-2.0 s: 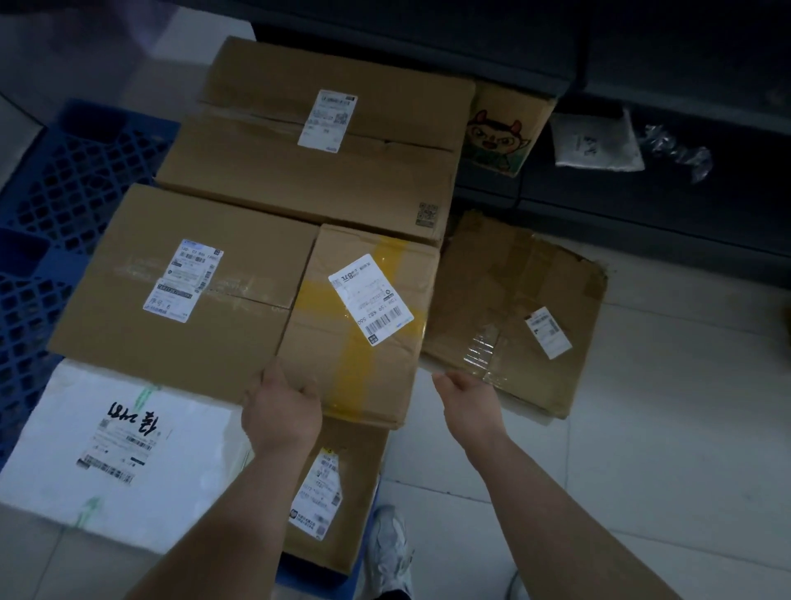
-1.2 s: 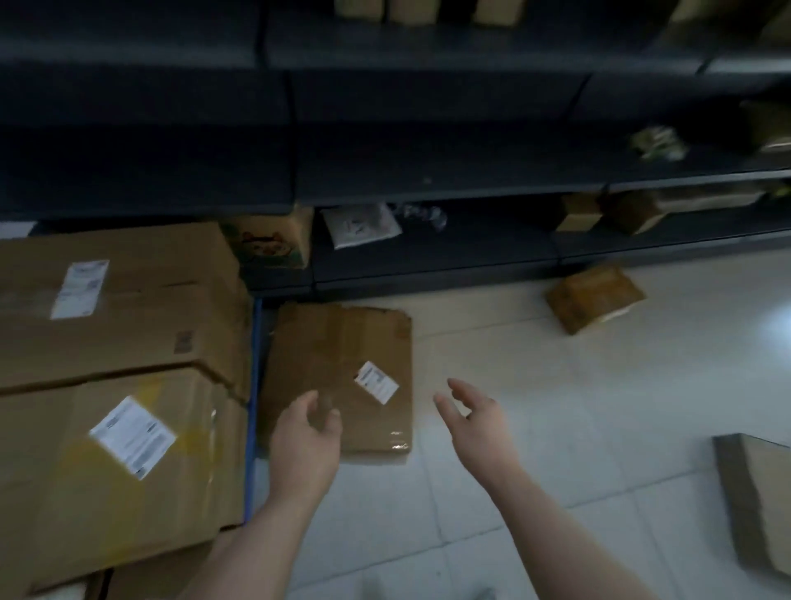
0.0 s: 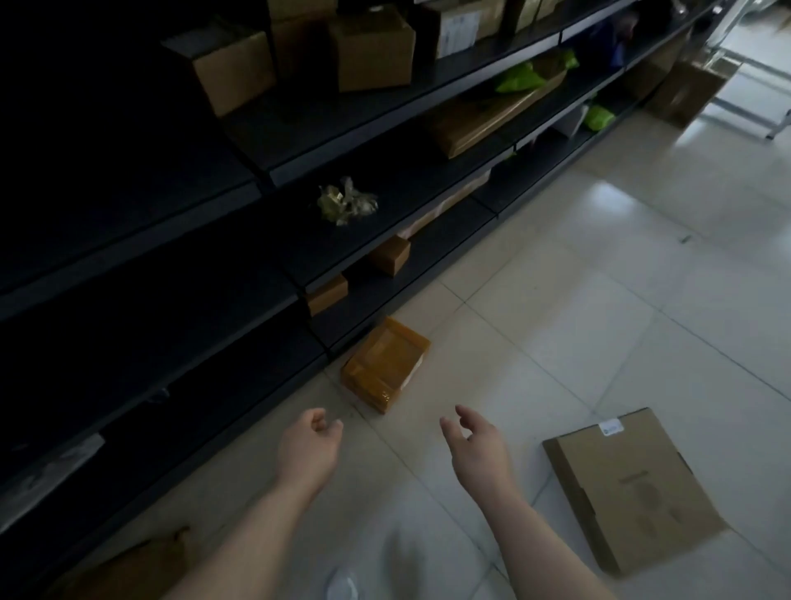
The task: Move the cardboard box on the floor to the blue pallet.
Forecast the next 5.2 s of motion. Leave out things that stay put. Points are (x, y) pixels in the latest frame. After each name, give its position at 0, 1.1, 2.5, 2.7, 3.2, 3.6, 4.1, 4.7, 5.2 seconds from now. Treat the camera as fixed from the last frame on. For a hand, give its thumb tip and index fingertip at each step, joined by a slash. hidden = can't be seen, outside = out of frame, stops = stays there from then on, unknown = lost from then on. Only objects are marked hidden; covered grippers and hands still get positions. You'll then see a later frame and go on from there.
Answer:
small orange-taped cardboard box: (386, 364) (388, 367) (384, 381) (304, 574) hidden hidden hidden hidden hidden
left hand: (337, 421)/(324, 413) (362, 356)/(346, 351) (352, 437)/(294, 432) outside unknown
right hand: (446, 413)/(459, 403) (406, 368)/(416, 372) (446, 350)/(443, 339) (372, 506)/(364, 478) unknown

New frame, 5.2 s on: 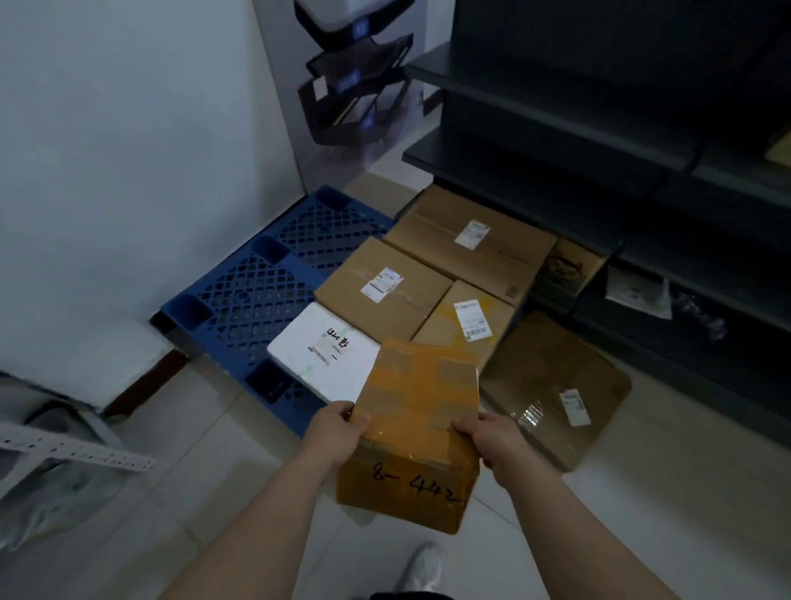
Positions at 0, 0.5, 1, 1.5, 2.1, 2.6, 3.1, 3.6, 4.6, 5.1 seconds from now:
small orange-taped cardboard box: (414, 430) (407, 409) (403, 410) (406, 410) (418, 385) stops
left hand: (366, 411)/(352, 402) (365, 402)/(357, 385) (365, 413)/(363, 398) (371, 411)/(367, 397) (375, 394)/(367, 383) (414, 322)/(411, 307) (488, 264)/(493, 234) (464, 257)/(478, 229) (739, 392)/(712, 368) (639, 351)/(620, 345)
right hand: (456, 419)/(458, 418) (441, 424)/(445, 418) (422, 438)/(429, 430) (428, 440)/(431, 432) (430, 422)/(450, 417) (501, 375)/(529, 356) (619, 375)/(680, 350) (596, 402)/(678, 386) outside (770, 409)/(780, 404)

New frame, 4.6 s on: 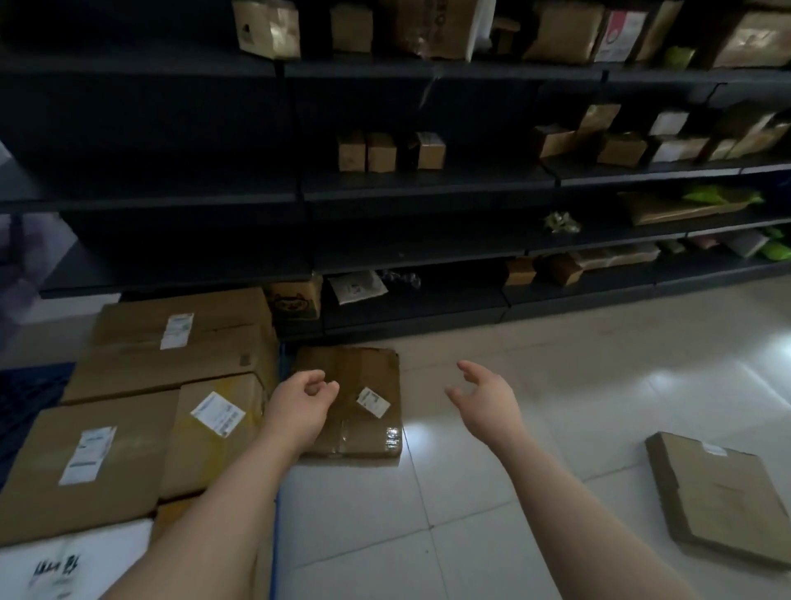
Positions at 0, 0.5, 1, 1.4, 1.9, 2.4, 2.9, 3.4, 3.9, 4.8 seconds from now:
large flat worn cardboard box with shipping label: (351, 402) (351, 402) (351, 402) (350, 409) (348, 407) (361, 403) (368, 394) (372, 389) (388, 354) (231, 330)
left hand: (334, 377)/(323, 365) (325, 360)/(317, 362) (331, 408)/(321, 413) (324, 422)/(303, 424) (317, 426)/(286, 428) (330, 426)/(292, 433) (341, 418)/(304, 431) (342, 409)/(299, 422) (358, 376)/(318, 405) (134, 367)/(65, 418)
right hand: (450, 385)/(462, 359) (415, 341)/(421, 331) (387, 389)/(389, 381) (378, 414)/(386, 408) (382, 426)/(386, 411) (396, 419)/(402, 408) (403, 412)/(419, 411) (412, 393)/(428, 389) (436, 345)/(455, 341) (310, 298)/(336, 293)

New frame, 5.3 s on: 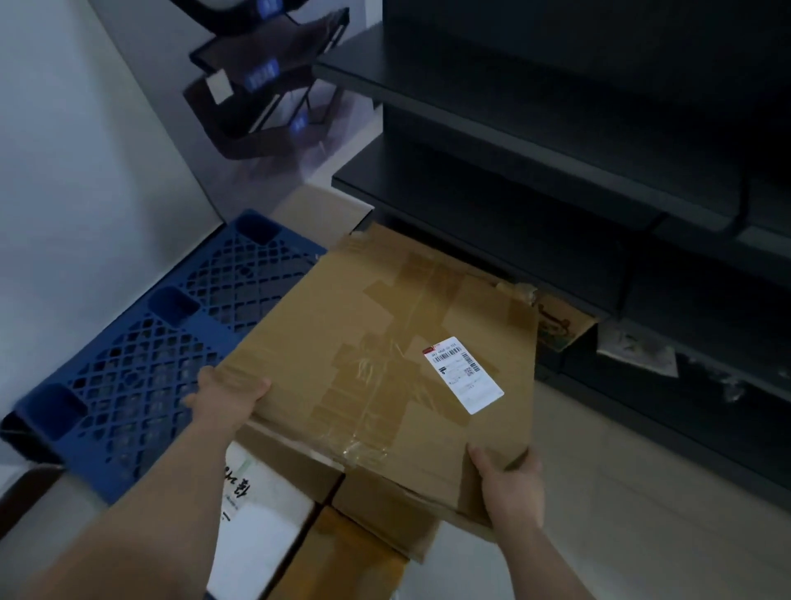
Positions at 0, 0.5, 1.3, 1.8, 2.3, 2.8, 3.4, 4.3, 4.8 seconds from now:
large flat worn cardboard box with shipping label: (389, 365) (377, 364) (385, 361) (511, 464) stops
left hand: (271, 374)/(210, 370) (282, 369)/(235, 361) (304, 385)/(247, 373) (426, 460)/(407, 440) outside unknown
right hand: (472, 445)/(518, 446) (422, 457)/(453, 459) (430, 451)/(472, 453) (556, 509)/(611, 491) unknown

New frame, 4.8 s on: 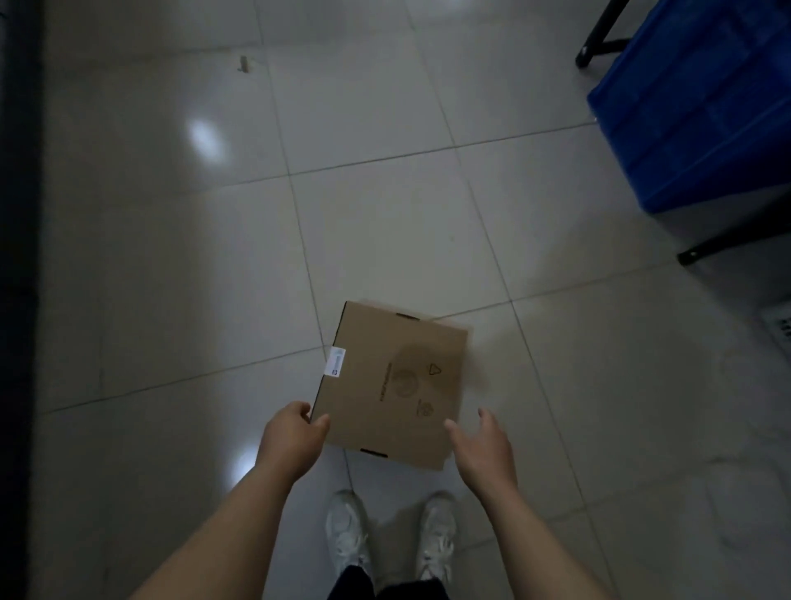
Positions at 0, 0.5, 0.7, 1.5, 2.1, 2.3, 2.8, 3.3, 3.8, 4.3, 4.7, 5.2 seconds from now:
flat square cardboard box with recycling marks: (392, 385) (391, 384) (391, 384) (218, 345) hidden hidden hidden hidden hidden hidden hidden hidden
left hand: (327, 414)/(314, 414) (340, 405)/(314, 400) (345, 405)/(319, 397) (133, 446)/(73, 466) unknown
right hand: (448, 418)/(481, 406) (423, 421)/(457, 415) (410, 424)/(443, 424) (283, 357)/(362, 303) unknown

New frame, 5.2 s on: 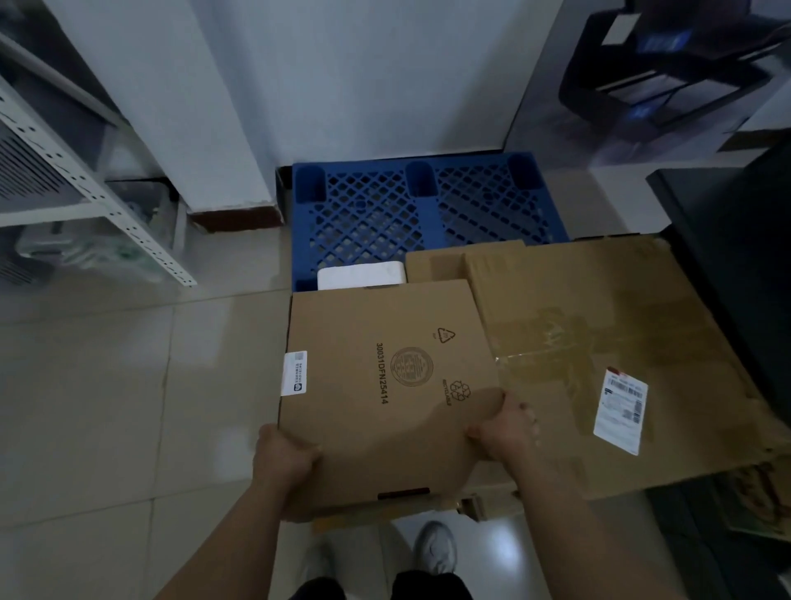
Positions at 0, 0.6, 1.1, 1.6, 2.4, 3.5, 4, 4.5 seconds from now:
flat square cardboard box with recycling marks: (389, 393) (408, 388) (418, 381) (396, 327) (403, 369) (398, 366) stops
left hand: (320, 451)/(281, 436) (347, 455)/(302, 434) (361, 437)/(310, 417) (343, 378)/(301, 363) (370, 442)/(298, 386) (367, 450)/(300, 391) stops
right hand: (465, 429)/(506, 394) (488, 443)/(520, 411) (495, 433)/(526, 404) (474, 376)/(493, 343) (466, 436)/(516, 387) (455, 450)/(508, 393) stops

